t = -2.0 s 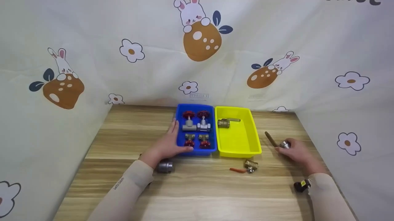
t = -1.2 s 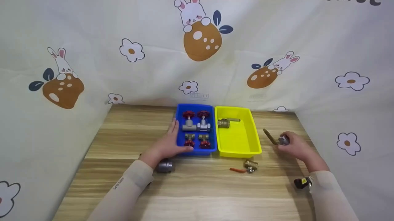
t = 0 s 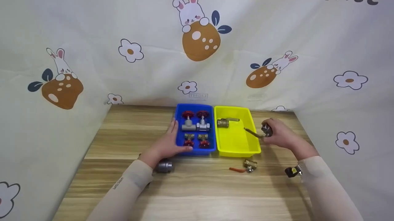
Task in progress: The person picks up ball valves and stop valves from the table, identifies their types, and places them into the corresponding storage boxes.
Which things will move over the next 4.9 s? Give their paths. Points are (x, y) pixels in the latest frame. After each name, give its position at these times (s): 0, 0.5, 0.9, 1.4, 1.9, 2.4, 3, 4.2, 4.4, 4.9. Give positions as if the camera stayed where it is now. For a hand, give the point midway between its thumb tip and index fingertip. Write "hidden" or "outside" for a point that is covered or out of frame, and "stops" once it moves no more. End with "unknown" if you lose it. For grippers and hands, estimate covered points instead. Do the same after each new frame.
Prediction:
silver ball valve with brown lever: (264, 131) (257, 127) (252, 125) (248, 122) (244, 121) (241, 120) (239, 118) (236, 119) stops
right hand: (260, 134) (253, 130) (248, 129) (245, 127) (241, 125) (238, 125) (237, 123) (233, 126) stops

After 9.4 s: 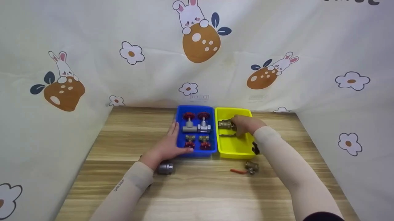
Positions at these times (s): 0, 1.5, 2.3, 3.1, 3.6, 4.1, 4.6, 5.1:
right hand: (232, 133) (233, 127) (243, 132) (246, 153) (246, 161) (246, 171) (246, 171) (244, 173)

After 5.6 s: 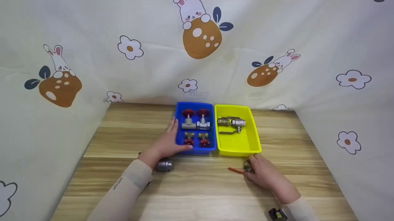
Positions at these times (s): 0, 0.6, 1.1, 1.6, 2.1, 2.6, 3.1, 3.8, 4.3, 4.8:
brass ball valve with red lever: (247, 167) (247, 168) (246, 171) (248, 166) (249, 158) (249, 150) (246, 141) (244, 135) stops
right hand: (243, 171) (243, 172) (242, 176) (243, 170) (244, 164) (244, 156) (240, 147) (239, 140) stops

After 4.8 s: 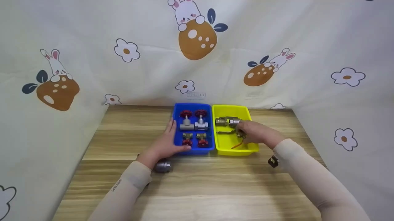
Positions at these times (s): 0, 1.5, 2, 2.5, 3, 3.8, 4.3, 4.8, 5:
right hand: (239, 140) (238, 140) (238, 139) (238, 138) (238, 137) (237, 135) (242, 130) (244, 136) (244, 136)

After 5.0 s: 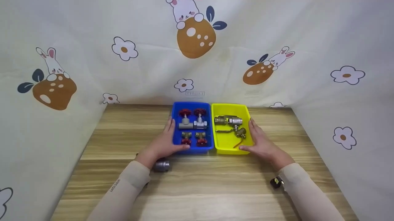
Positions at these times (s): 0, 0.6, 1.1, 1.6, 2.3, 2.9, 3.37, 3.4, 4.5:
left hand: (179, 134) (179, 134) (179, 134) (171, 133) (163, 157) (165, 165) (165, 166) (165, 166) (164, 170)

